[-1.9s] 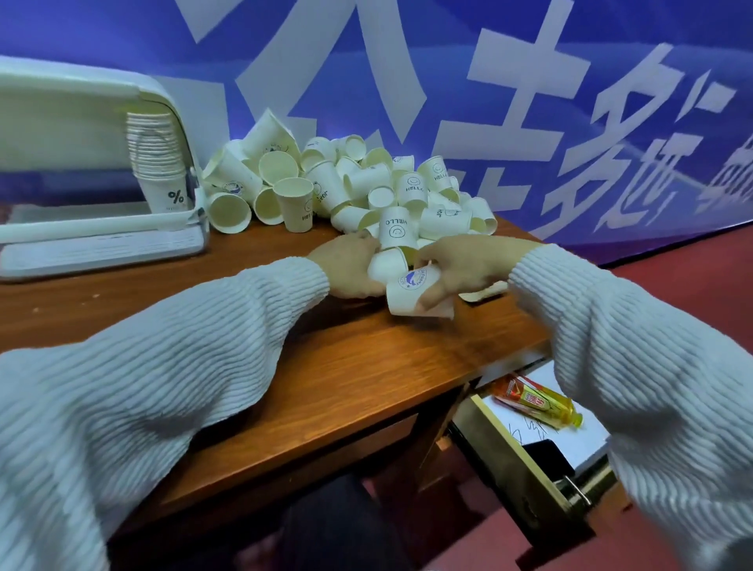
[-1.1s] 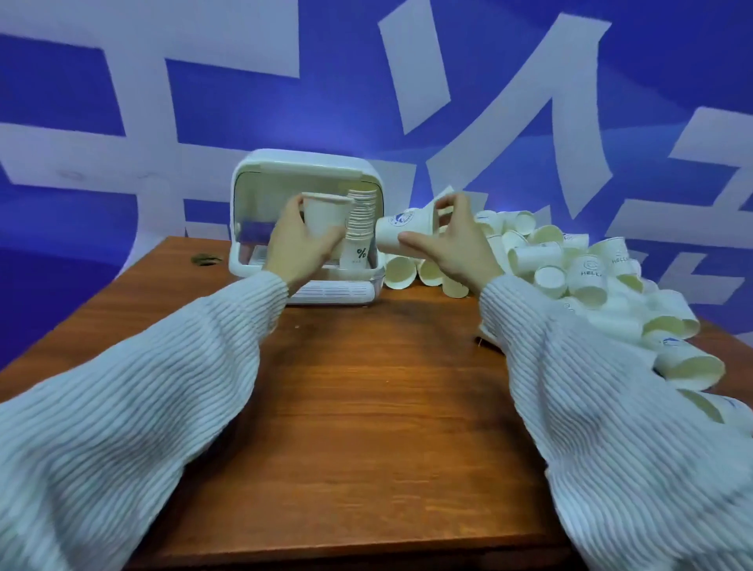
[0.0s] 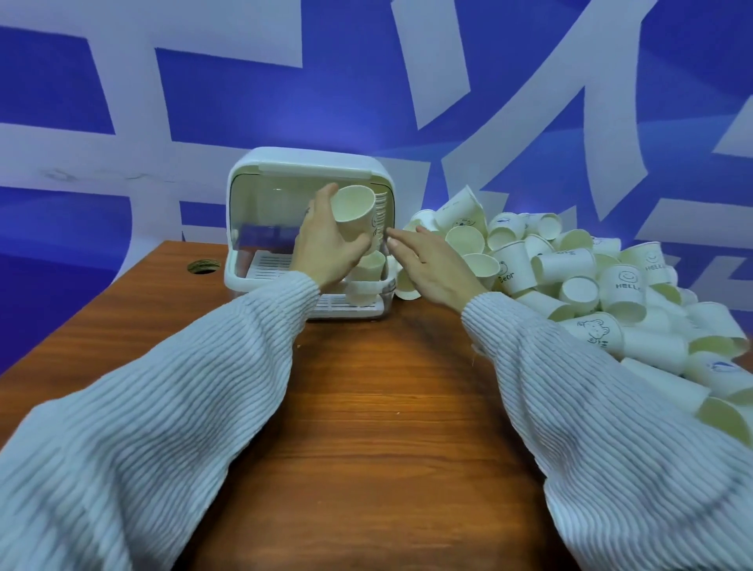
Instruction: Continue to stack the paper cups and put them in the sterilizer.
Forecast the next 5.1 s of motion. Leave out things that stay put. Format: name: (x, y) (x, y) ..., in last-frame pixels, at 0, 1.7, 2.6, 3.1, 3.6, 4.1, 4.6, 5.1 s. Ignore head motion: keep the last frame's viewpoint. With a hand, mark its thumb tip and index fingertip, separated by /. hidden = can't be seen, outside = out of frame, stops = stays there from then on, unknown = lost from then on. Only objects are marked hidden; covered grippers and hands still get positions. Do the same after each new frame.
white paper cup: (354, 212) (366, 264) (366, 264) hidden hidden hidden hidden hidden
white paper cup: hidden (552, 351) (325, 217) (299, 224) (355, 215) (376, 252) (370, 254) (370, 254)
paper cup with dark drawing: hidden (610, 394) (407, 215) hidden hidden hidden hidden hidden
paper cup with small lettering: (480, 272) (480, 272) (480, 272) (480, 272) (480, 272) (468, 269) (479, 293) (607, 365)
left hand: (366, 236)/(334, 188) (549, 322)/(530, 335) (340, 205)/(290, 170) (317, 213)/(266, 181) (367, 209)/(347, 183) (402, 252)/(371, 252) (489, 322)/(479, 254) (623, 407)/(610, 330)
right hand: (392, 242)/(388, 232) (610, 400)/(641, 368) (400, 214)/(425, 181) (357, 263)/(342, 235) (410, 237)/(416, 219) (465, 265)/(461, 257) (495, 295)/(485, 292) (741, 464)/(721, 393)

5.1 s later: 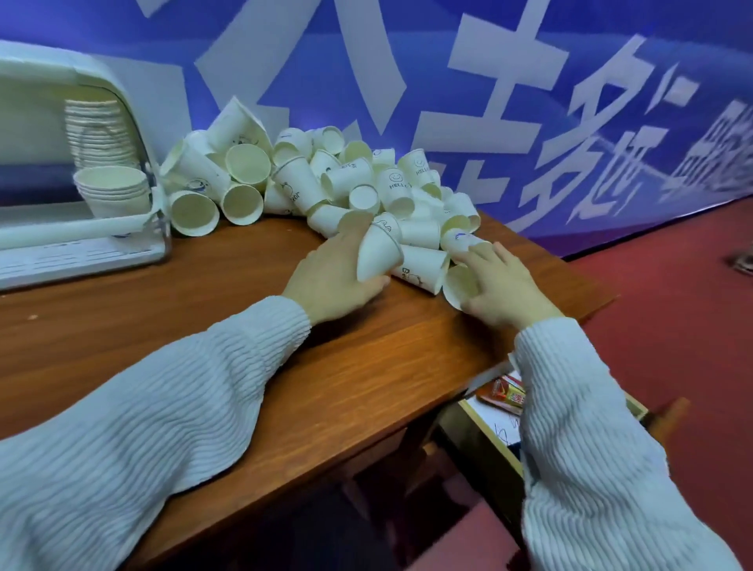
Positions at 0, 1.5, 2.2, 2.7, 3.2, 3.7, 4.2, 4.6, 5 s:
paper cup with small lettering: (378, 251) outside (59, 118) (110, 171) (97, 168) (97, 168) hidden hidden hidden
white paper cup: (462, 286) (112, 150) hidden hidden hidden hidden hidden hidden hidden
paper cup with black print: (241, 204) (241, 204) (241, 204) (230, 206) (204, 228) (169, 227) (70, 192) outside (21, 113)
paper cup with small logo: (195, 172) (195, 172) (195, 172) (195, 172) (195, 172) (181, 174) (118, 111) (111, 171) hidden
left hand: (389, 280)/(373, 220) (1, 162)/outside (91, 138)/(11, 83) (123, 166)/(81, 142) (201, 261)/(162, 190) (184, 249)/(127, 179) (104, 193)/outside (40, 151)/outside (53, 113)/outside
right hand: (467, 298)/(455, 254) (92, 153)/(117, 117) (114, 202)/(131, 133) (205, 208)/(209, 180) (224, 203)/(224, 204) (201, 201)/(164, 159) (145, 125)/(130, 114) (117, 187)/(85, 174) (141, 187)/(155, 144)

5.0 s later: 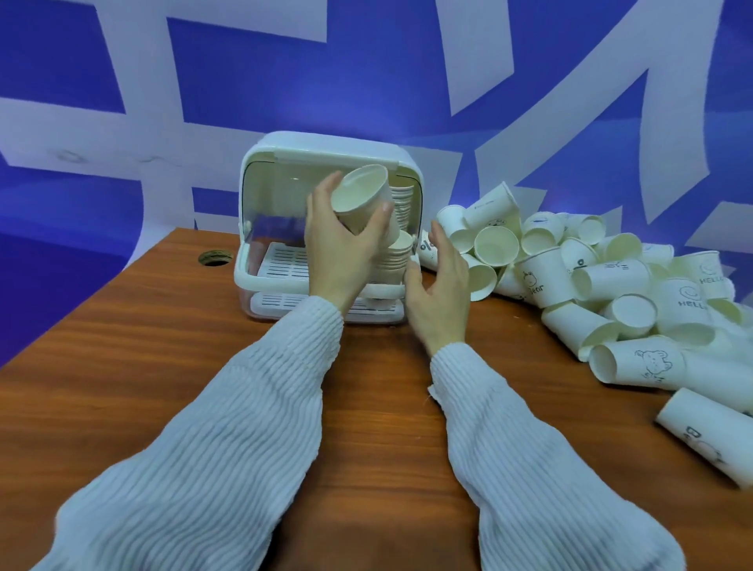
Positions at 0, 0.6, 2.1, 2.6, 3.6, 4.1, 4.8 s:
paper cup with black print: (362, 200) (393, 240) hidden hidden hidden hidden hidden
paper cup with percent sign: (479, 279) (465, 268) (430, 277) (338, 229) (384, 212) (385, 230) (379, 229)
white paper cup: (497, 245) (497, 245) (505, 254) (393, 217) hidden hidden hidden
white paper cup: (491, 206) (491, 206) (491, 206) (491, 206) (491, 206) (491, 206) (535, 203)
left hand: (385, 203)/(341, 174) (408, 252)/(381, 217) (445, 292)/(412, 233) (362, 224)/(305, 194) (397, 219)/(368, 176) (389, 230)/(367, 213) (453, 272)/(447, 229)
right hand: (415, 263)/(436, 226) (472, 277)/(466, 266) (527, 267)/(514, 254) (427, 205)/(414, 187) (413, 230)/(406, 211) (407, 234)/(399, 220) (521, 226)/(517, 211)

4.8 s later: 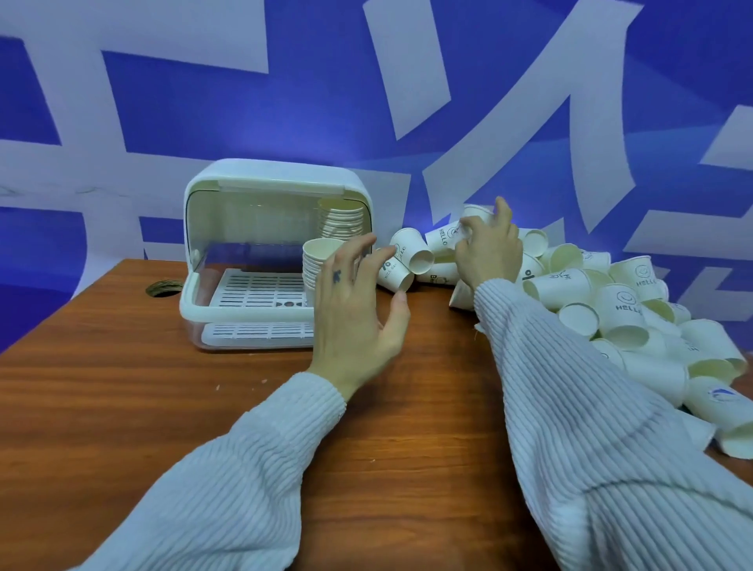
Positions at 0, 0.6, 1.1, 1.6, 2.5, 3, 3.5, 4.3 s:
white paper cup: (476, 220) (408, 327) (412, 331) (302, 267) (318, 212) (329, 250) (329, 245) hidden
paper cup with black lettering: (497, 290) (497, 290) (480, 275) (358, 200) hidden hidden hidden hidden
paper cup with percent sign: (394, 274) (394, 274) (394, 274) (394, 274) (394, 274) (394, 274) (390, 268) (397, 246)
HELLO smiley paper cup: (446, 239) (446, 239) (446, 239) (446, 239) (446, 239) (446, 239) (446, 239) (441, 224)
left hand: (397, 292)/(389, 251) (426, 332)/(390, 276) (422, 341)/(396, 280) (326, 269)/(267, 229) (336, 222)/(301, 187) (341, 256)/(313, 236) (339, 269)/(300, 221) (395, 251)/(343, 216)
right hand: (469, 242)/(465, 227) (427, 298)/(424, 291) (481, 264)/(478, 261) (385, 206)/(384, 203) (355, 267)/(348, 239) (405, 278)/(408, 255) (378, 284)/(426, 242) (394, 274)/(467, 235)

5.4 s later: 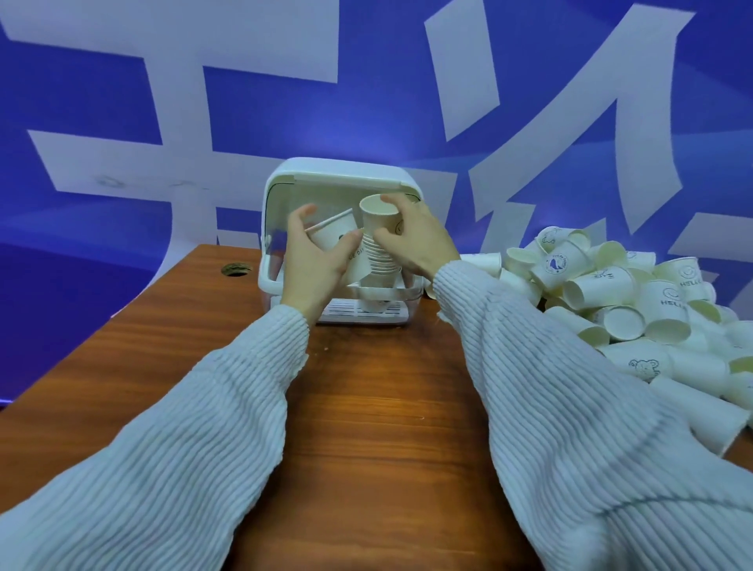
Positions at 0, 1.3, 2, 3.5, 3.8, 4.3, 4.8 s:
paper cup with percent sign: (339, 241) (385, 230) (388, 227) (393, 236) hidden hidden hidden
smiley paper cup: hidden hidden (446, 266) (491, 293) (369, 244) (311, 233) (336, 181)
paper cup with bold letters and drawing: (700, 413) (700, 413) (700, 413) (596, 304) (455, 212) (384, 211) (375, 227)
left hand: (358, 230)/(316, 203) (400, 260)/(367, 202) (397, 259)/(371, 210) (520, 293)/(471, 240) (392, 241)/(338, 199) (335, 226)/(279, 187) (359, 181)/(303, 148)
right hand: (378, 229)/(384, 198) (407, 262)/(424, 223) (440, 278)/(464, 262) (597, 340)/(626, 292) (447, 237)/(475, 190) (376, 218)/(375, 187) (379, 261)/(375, 182)

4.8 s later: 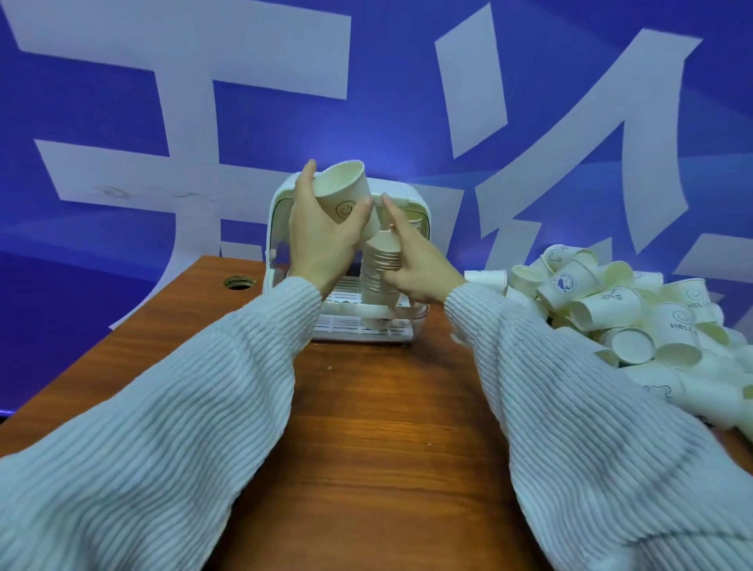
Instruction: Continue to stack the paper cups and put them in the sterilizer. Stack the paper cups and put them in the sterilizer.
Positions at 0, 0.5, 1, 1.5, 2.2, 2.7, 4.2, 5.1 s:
smiley paper cup: (346, 198) (389, 200) (394, 239) (377, 234) (377, 230) (404, 243) (414, 245) hidden
white paper cup: (581, 353) (581, 353) (581, 353) (581, 353) (581, 353) (569, 348) (471, 293) (345, 242)
paper cup with bear drawing: (653, 386) (653, 386) (653, 386) (653, 386) (653, 386) hidden (536, 297) (407, 218)
stack of nested paper cups: (380, 273) (388, 275) (393, 264) (376, 259) (376, 257) (402, 266) stops
left hand: (369, 199)/(312, 165) (405, 210)/(373, 170) (405, 262)/(391, 233) (390, 267)/(354, 220) (393, 265)/(360, 216) (411, 283)/(389, 225) (490, 320)/(467, 277) (368, 256)/(336, 234)
right hand: (386, 278)/(384, 199) (375, 273)/(417, 193) (379, 278)/(416, 199) (385, 297)/(403, 230) (468, 277)/(470, 255) (576, 364)/(584, 330) (524, 329)/(547, 282) (397, 232)/(403, 186)

